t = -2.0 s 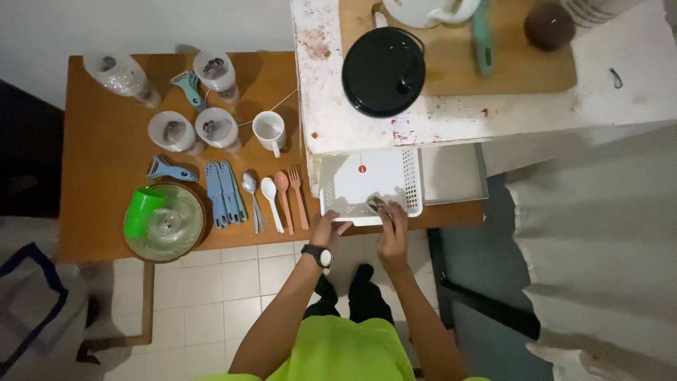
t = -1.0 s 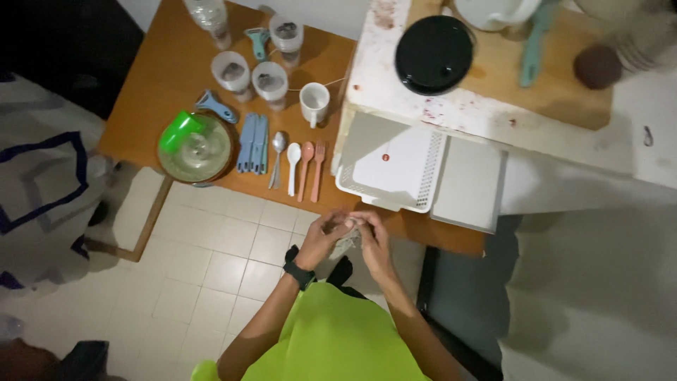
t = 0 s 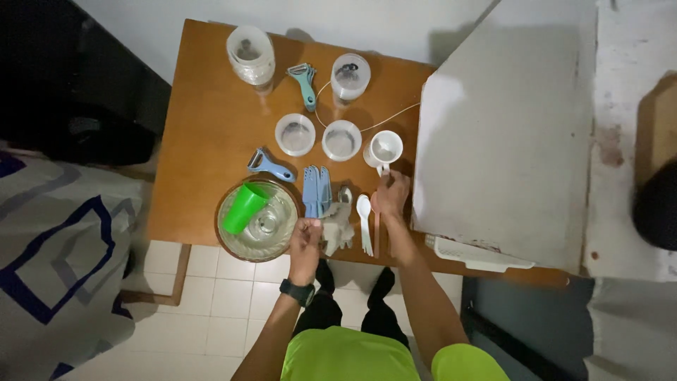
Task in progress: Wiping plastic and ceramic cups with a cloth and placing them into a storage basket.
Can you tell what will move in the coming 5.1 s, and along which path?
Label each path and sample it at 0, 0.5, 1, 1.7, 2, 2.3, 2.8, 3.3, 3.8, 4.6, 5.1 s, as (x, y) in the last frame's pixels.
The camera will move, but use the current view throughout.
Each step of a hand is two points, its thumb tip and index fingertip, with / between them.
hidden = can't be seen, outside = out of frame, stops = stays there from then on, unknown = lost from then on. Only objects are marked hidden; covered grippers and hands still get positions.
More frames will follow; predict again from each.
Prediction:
white ceramic mug: (383, 149) (388, 149) (375, 269) (436, 337) (433, 324) (414, 330) (408, 333) (400, 312) (402, 314) (410, 324) (410, 312)
grey wiping cloth: (336, 225) (343, 238) (398, 274) (480, 328) outside (458, 339) (448, 322) (507, 324) (455, 321) (464, 319) (463, 330)
left hand: (318, 224)/(318, 227) (330, 233)/(340, 222) (348, 258)/(386, 257) (449, 357)/(456, 330) (457, 353)/(446, 318) (447, 369)/(424, 324) (435, 376)/(417, 321) (423, 332)/(400, 294) (436, 341)/(402, 296) (427, 347)/(413, 303) (448, 340)/(411, 300)
right hand: (385, 173)/(387, 172) (390, 167)/(387, 171) (413, 306)/(408, 294) (490, 331)/(483, 317) outside/(506, 379) (463, 351)/(449, 331) (463, 329)/(439, 317) (515, 326)/(507, 313) (450, 338)/(453, 320) (485, 319)/(460, 304) (462, 346)/(464, 331)

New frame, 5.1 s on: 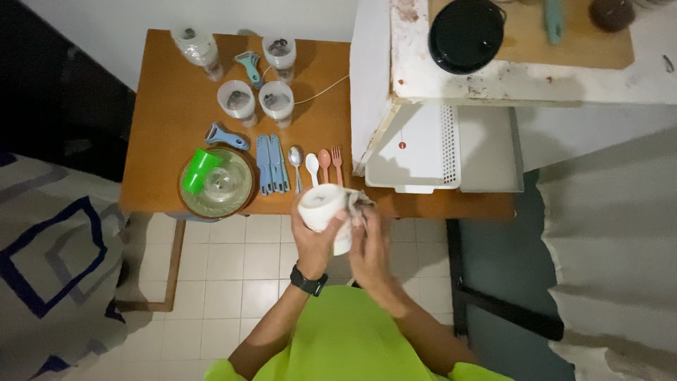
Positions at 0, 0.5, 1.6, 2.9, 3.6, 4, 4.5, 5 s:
white ceramic mug: (326, 216) (323, 214) (330, 223) (334, 235) (347, 219) (352, 220) (349, 227) (334, 216)
grey wiping cloth: (357, 207) (362, 223) (361, 198) (348, 214) (368, 203) (384, 213) (378, 216) (340, 239)
left hand: (342, 214)/(311, 189) (307, 200)/(317, 191) (333, 217)/(314, 187) (330, 216)/(350, 207) (337, 216)/(341, 206) (325, 215)/(342, 206) (322, 224)/(339, 206) (326, 206)/(338, 201)
right hand: (358, 222)/(357, 208) (367, 224)/(360, 215) (366, 200)/(358, 187) (357, 234)/(346, 223) (362, 219)/(368, 208) (364, 226)/(372, 213) (353, 238)/(366, 214) (347, 263)/(340, 241)

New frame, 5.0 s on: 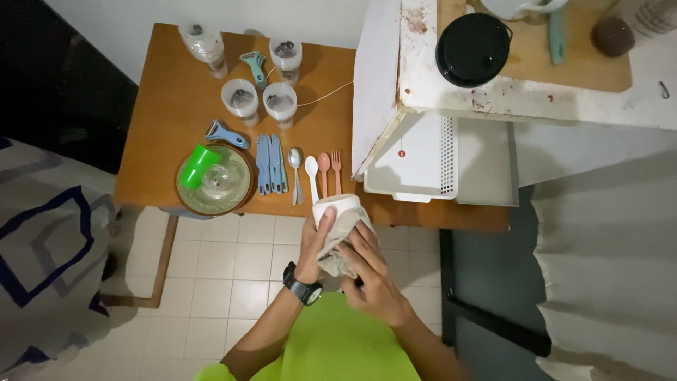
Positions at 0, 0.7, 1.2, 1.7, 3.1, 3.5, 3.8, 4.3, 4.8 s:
white ceramic mug: (336, 220) (334, 233) (345, 228) (335, 228) (327, 221) (318, 217) (313, 215) (314, 220) (342, 253)
grey wiping cloth: (342, 243) (354, 210) (378, 216) (364, 206) (375, 222) (356, 236) (345, 230) (358, 233) (371, 212)
left hand: (330, 210)/(341, 206) (331, 221)/(333, 210) (346, 224)/(318, 195) (352, 228)/(330, 201) (304, 202)/(330, 198) (310, 207)/(302, 199) (327, 215)/(290, 199) (296, 210)/(304, 194) (336, 232)/(344, 218)
right hand: (347, 268)/(342, 245) (357, 236)/(354, 214) (379, 216)/(355, 213) (367, 220)/(357, 196) (375, 226)/(370, 216) (345, 243)/(348, 227) (336, 240)/(348, 220) (357, 245)/(351, 226) (367, 208)/(354, 206)

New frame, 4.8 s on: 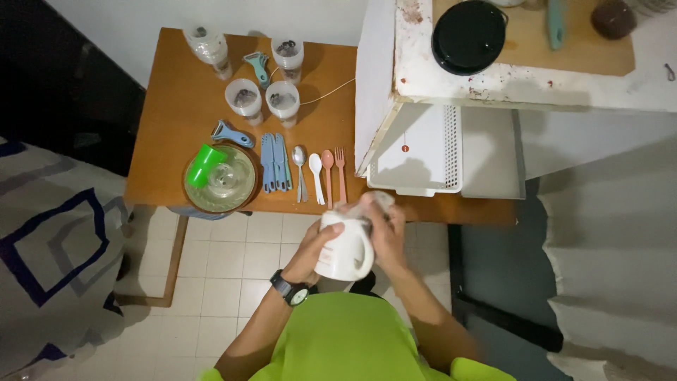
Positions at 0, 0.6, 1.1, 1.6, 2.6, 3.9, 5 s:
white ceramic mug: (344, 247) (347, 223) (354, 222) (336, 236) (332, 218) (340, 227) (350, 228)
grey wiping cloth: (372, 206) (375, 214) (383, 212) (342, 223) hidden hidden hidden
left hand: (337, 226)/(346, 212) (321, 210)/(341, 202) (322, 210)/(341, 206) (327, 223)/(346, 211) (317, 204)/(330, 199) (323, 210)/(332, 190) (344, 226)/(340, 185)
right hand: (369, 202)/(356, 201) (351, 229)/(359, 219) (359, 232)/(369, 210) (344, 256)/(336, 230) (352, 261)/(336, 245) (353, 268)/(342, 228) (382, 248)/(373, 236)

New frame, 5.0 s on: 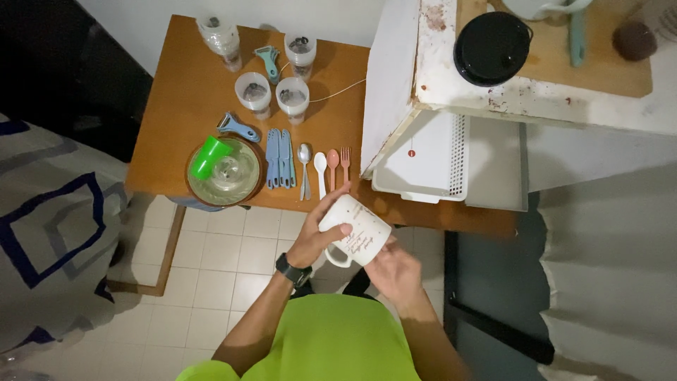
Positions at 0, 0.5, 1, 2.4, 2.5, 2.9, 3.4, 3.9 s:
white ceramic mug: (354, 230) (353, 233) (329, 216) (254, 248) (249, 247) (231, 240) (234, 236) (277, 229)
grey wiping cloth: hidden hidden (359, 241) (277, 225) (271, 225) (259, 168) (240, 150) (237, 158)
left hand: (349, 228)/(346, 186) (345, 222)/(347, 193) (310, 201)/(303, 187) (224, 224)/(220, 222) (219, 222)/(214, 219) (192, 215)/(198, 220) (193, 209)/(213, 211) (250, 194)/(273, 202)
right hand: (385, 252)/(376, 238) (360, 257)/(352, 227) (351, 253)/(348, 234) (261, 216)/(269, 211) (258, 214)/(266, 206) (245, 159)/(252, 149) (250, 162)/(240, 146) (287, 233)/(288, 210)

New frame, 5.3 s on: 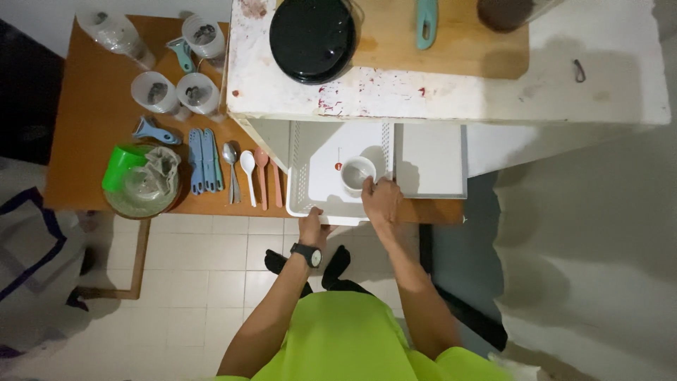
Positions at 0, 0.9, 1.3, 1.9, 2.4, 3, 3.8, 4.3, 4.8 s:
white ceramic mug: (358, 176) (358, 183) (368, 188) (375, 181) (373, 155) (373, 155) hidden hidden hidden
grey wiping cloth: (160, 171) (160, 171) (160, 171) (160, 171) (160, 171) (160, 171) (160, 171) (146, 161) (135, 154)
left hand: (320, 208)/(323, 203) (321, 209)/(325, 204) (322, 210)/(326, 208) (326, 204)/(325, 201) (323, 176)/(326, 171) (290, 204)/(291, 202) (135, 199)/(126, 180) (140, 190)/(136, 183) (133, 187)/(126, 187)
right hand: (367, 177)/(373, 193) (372, 203)/(380, 200) (377, 209)/(383, 209) (383, 201)/(389, 198) (367, 230)/(367, 220) (313, 239)/(309, 230) (156, 182)/(146, 159) (154, 169)/(149, 164) (131, 148)/(135, 146)

